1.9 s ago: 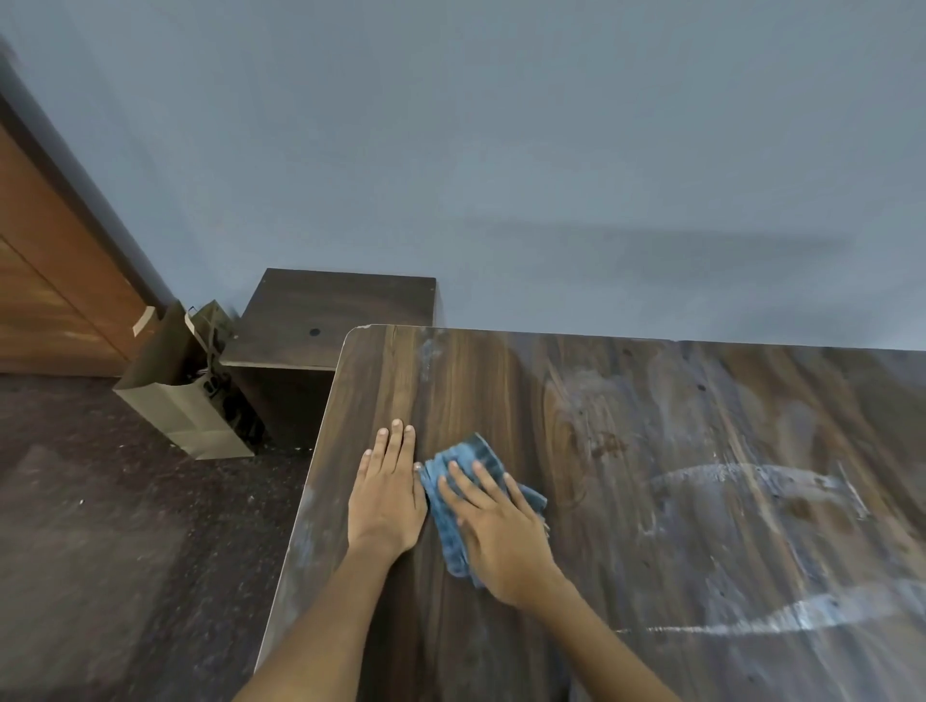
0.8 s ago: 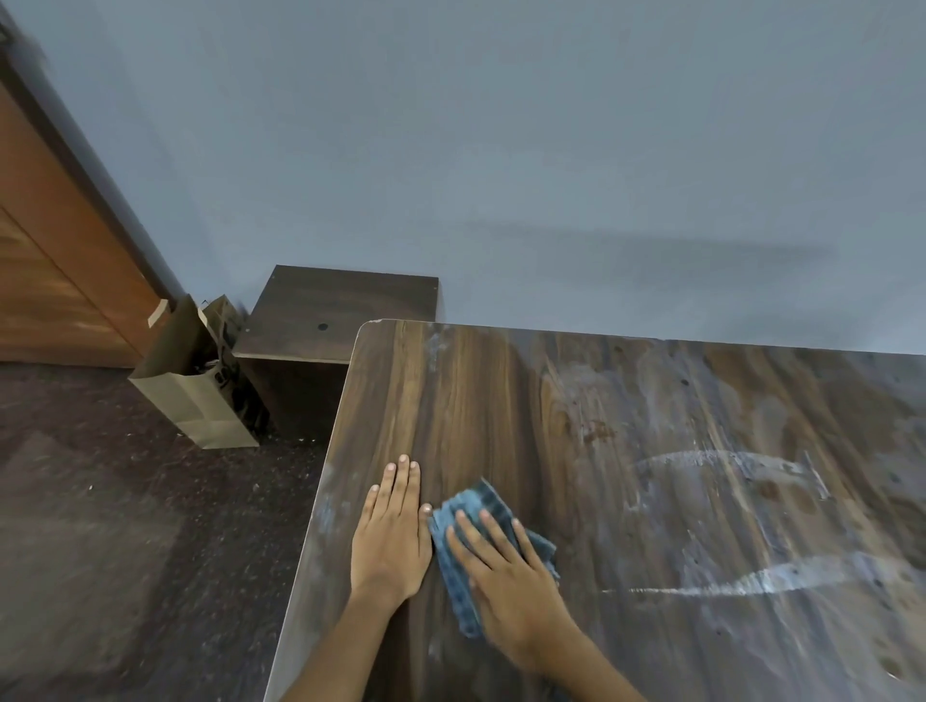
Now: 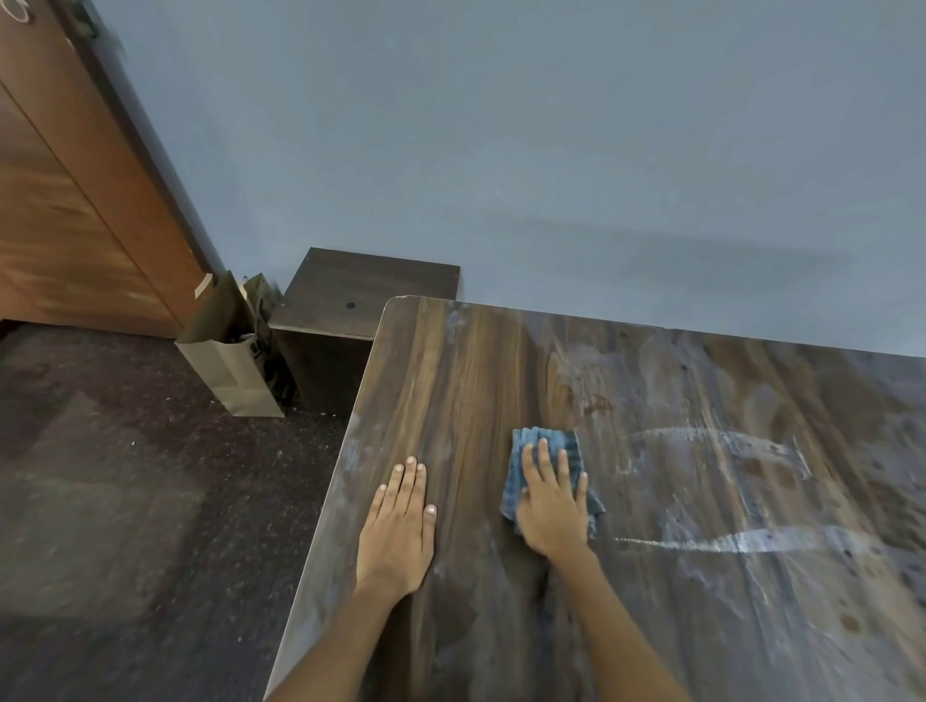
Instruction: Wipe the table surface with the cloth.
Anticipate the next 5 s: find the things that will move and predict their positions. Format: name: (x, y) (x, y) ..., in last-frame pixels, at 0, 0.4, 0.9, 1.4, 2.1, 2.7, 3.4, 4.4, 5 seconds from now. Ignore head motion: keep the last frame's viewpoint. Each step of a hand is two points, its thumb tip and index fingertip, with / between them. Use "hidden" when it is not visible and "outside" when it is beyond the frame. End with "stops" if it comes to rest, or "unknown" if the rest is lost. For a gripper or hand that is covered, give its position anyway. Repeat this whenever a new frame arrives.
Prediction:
blue checked cloth: (550, 478) (534, 548) (501, 569) (509, 561) (522, 501) (543, 561) (502, 585) (556, 633) (560, 676)
left hand: (425, 506)/(413, 473) (416, 537)/(407, 502) (409, 552)/(409, 499) (394, 550)/(411, 513) (401, 548)/(411, 518) (401, 577)/(402, 525) (400, 615)/(396, 554) outside/(360, 681) outside/(359, 688)
right hand: (526, 482)/(529, 439) (524, 574)/(509, 518) (508, 585)/(472, 538) (515, 612)/(483, 557) (517, 508)/(500, 473) (527, 570)/(512, 525) (485, 596)/(467, 548) (537, 653)/(514, 598) (533, 682)/(521, 621)

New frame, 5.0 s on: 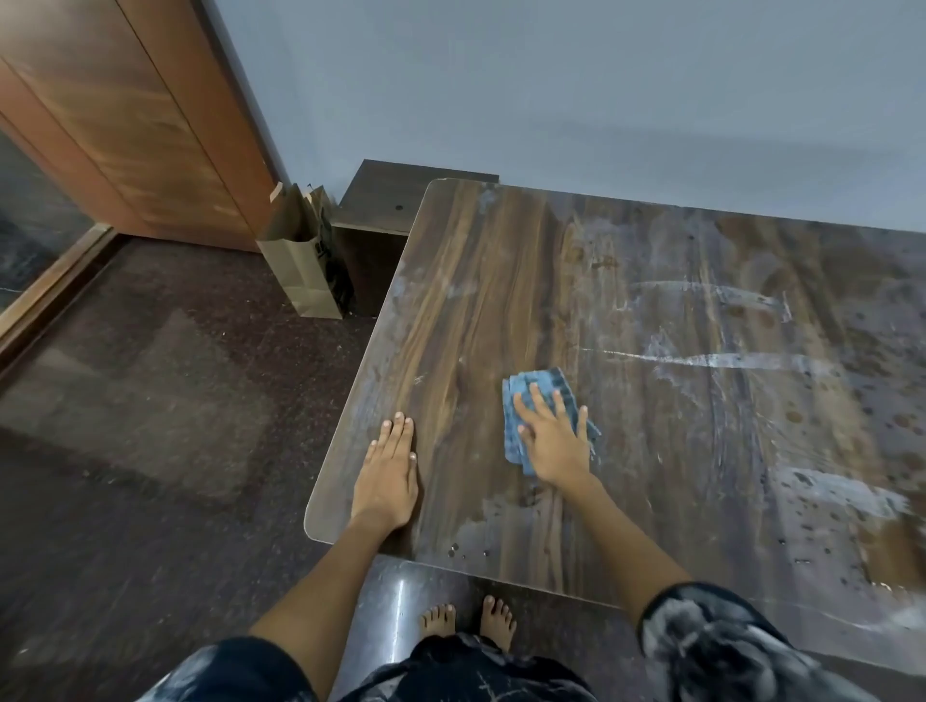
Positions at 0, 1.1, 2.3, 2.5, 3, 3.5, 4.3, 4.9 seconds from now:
blue checked cloth: (546, 420) (528, 506) (465, 540) (541, 549) (553, 502) (586, 461) (575, 275) (559, 204)
left hand: (409, 448)/(403, 415) (408, 475)/(402, 436) (414, 472)/(414, 449) (448, 475)/(447, 449) (467, 472)/(465, 440) (468, 450)/(474, 412) (539, 278)/(534, 251) (529, 220)/(530, 197)
right hand: (525, 419)/(520, 388) (519, 508)/(498, 475) (453, 576)/(425, 531) (529, 581)/(509, 537) (529, 507)/(515, 472) (569, 472)/(561, 446) (554, 270)/(553, 254) (542, 199)/(544, 180)

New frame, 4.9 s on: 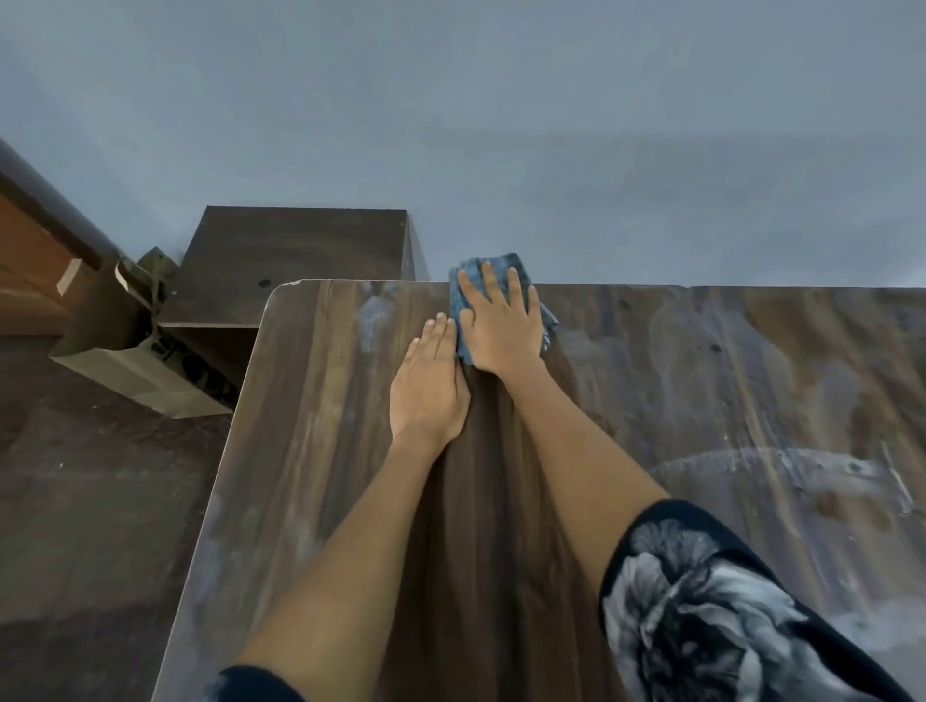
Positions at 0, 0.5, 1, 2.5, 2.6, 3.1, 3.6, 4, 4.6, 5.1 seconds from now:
blue checked cloth: (496, 308) (561, 307) (512, 299) (596, 405) (604, 374) (615, 437) (627, 486) (595, 578) (651, 631) outside
left hand: (449, 356)/(445, 312) (432, 357)/(424, 316) (429, 363)/(423, 322) (461, 381)/(460, 340) (463, 389)/(460, 348) (476, 418)/(460, 375) (487, 470)/(466, 419) (493, 531)/(470, 470) (486, 658)/(465, 581) (489, 701)/(465, 601)
right hand: (466, 305)/(465, 268) (538, 305)/(535, 273) (487, 295)/(485, 261) (575, 414)/(567, 370) (574, 379)/(575, 337) (588, 442)/(583, 392) (601, 500)/(591, 440) (578, 618)/(553, 543) (639, 643)/(595, 599) outside/(581, 697)

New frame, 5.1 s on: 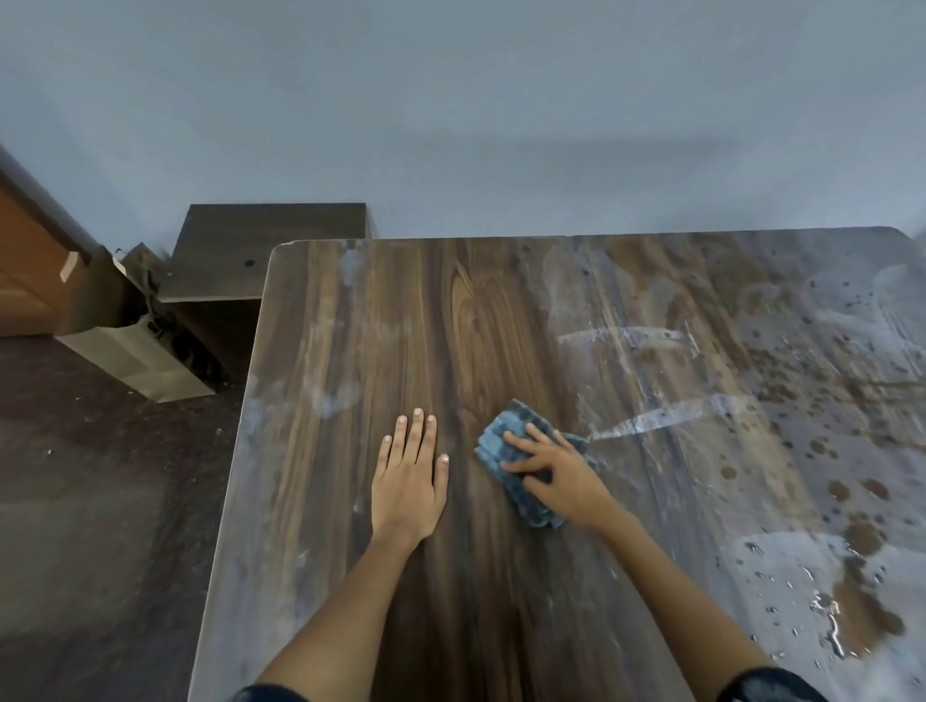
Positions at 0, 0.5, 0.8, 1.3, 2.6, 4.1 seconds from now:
blue checked cloth: (531, 462) (513, 528) (583, 518) (556, 612) (552, 540) (563, 549)
left hand: (442, 453)/(426, 413) (440, 481)/(422, 445) (443, 516)/(423, 470) (448, 552)/(425, 499) (447, 552)/(424, 501) (452, 597)/(427, 544)
right hand: (523, 473)/(498, 459) (500, 543)/(474, 526) (565, 527)/(547, 511) (544, 632)/(517, 620) (543, 568)/(520, 520) (536, 580)/(519, 532)

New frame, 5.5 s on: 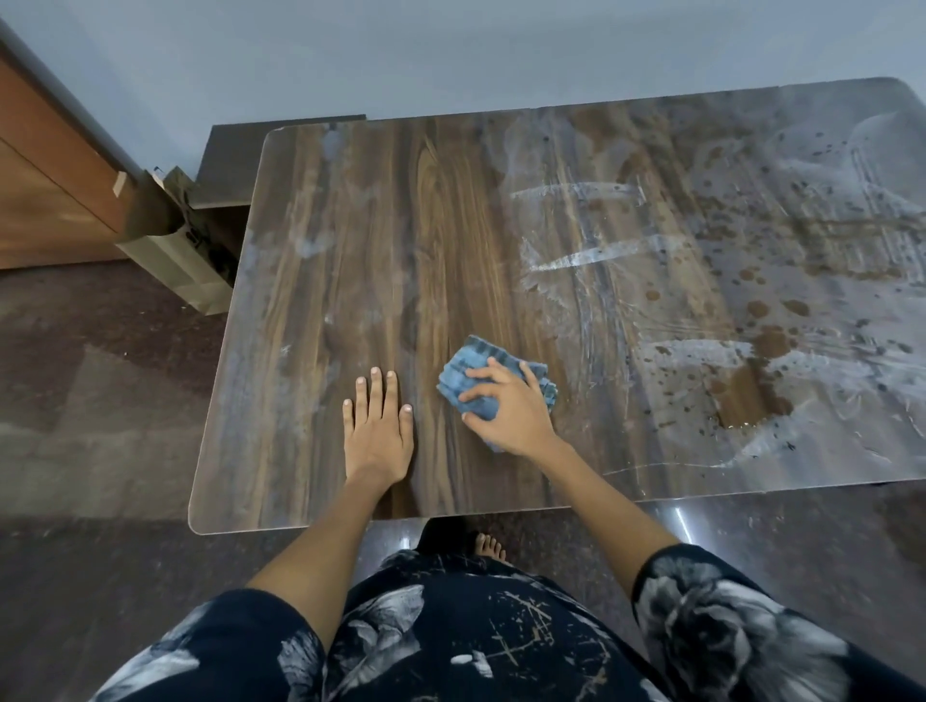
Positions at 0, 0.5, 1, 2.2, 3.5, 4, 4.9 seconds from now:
blue checked cloth: (493, 388) (542, 422) (503, 438) (521, 402) (494, 138) (501, 142) (494, 147)
left hand: (400, 405)/(384, 371) (404, 420)/(385, 386) (416, 399)/(402, 361) (461, 296)/(448, 275) (470, 160)/(445, 144) (457, 165)/(444, 149) (457, 165)/(445, 151)
right hand: (463, 413)/(460, 403) (517, 426)/(510, 428) (496, 455)/(484, 466) (519, 422)/(489, 394) (486, 135)/(485, 118) (501, 137)/(487, 123) (493, 147)/(478, 133)

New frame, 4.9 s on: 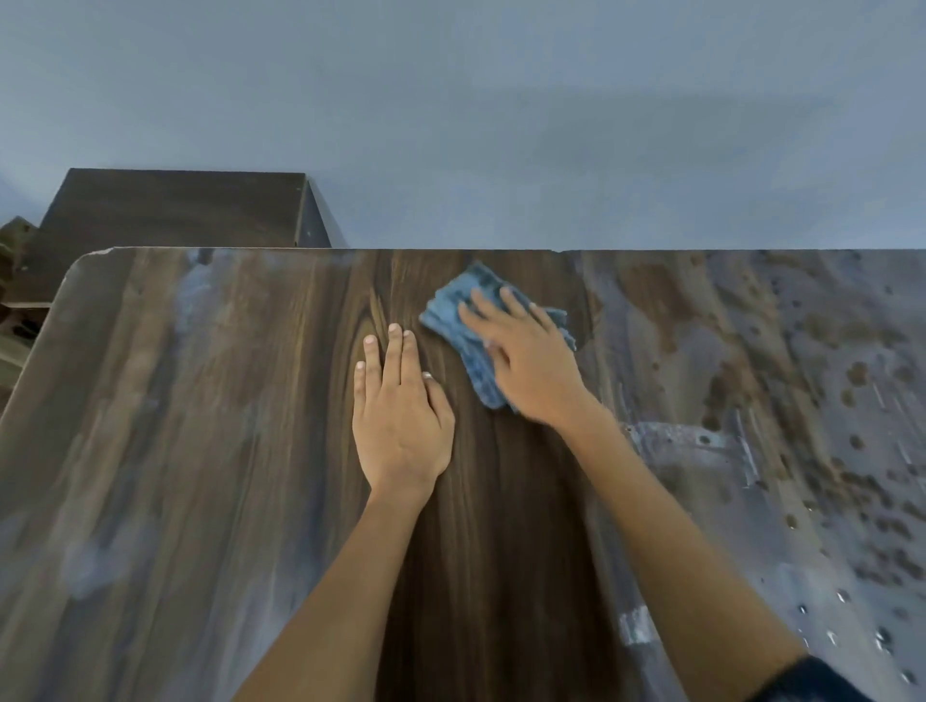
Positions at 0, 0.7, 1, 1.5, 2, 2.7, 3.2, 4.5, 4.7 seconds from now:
blue checked cloth: (492, 331) (572, 434) (535, 387) (530, 431) (594, 478) (559, 603) (599, 608) outside outside
left hand: (422, 374)/(402, 331) (423, 372)/(404, 332) (424, 383)/(407, 348) (424, 458)/(410, 414) (413, 561)/(397, 507) outside/(383, 654) outside/(384, 658) outside outside
right hand: (489, 333)/(464, 299) (568, 447)/(555, 401) (519, 404)/(508, 349) (515, 441)/(503, 385) (576, 478)/(568, 423) (543, 626)/(527, 540) (574, 630)/(573, 544) outside outside

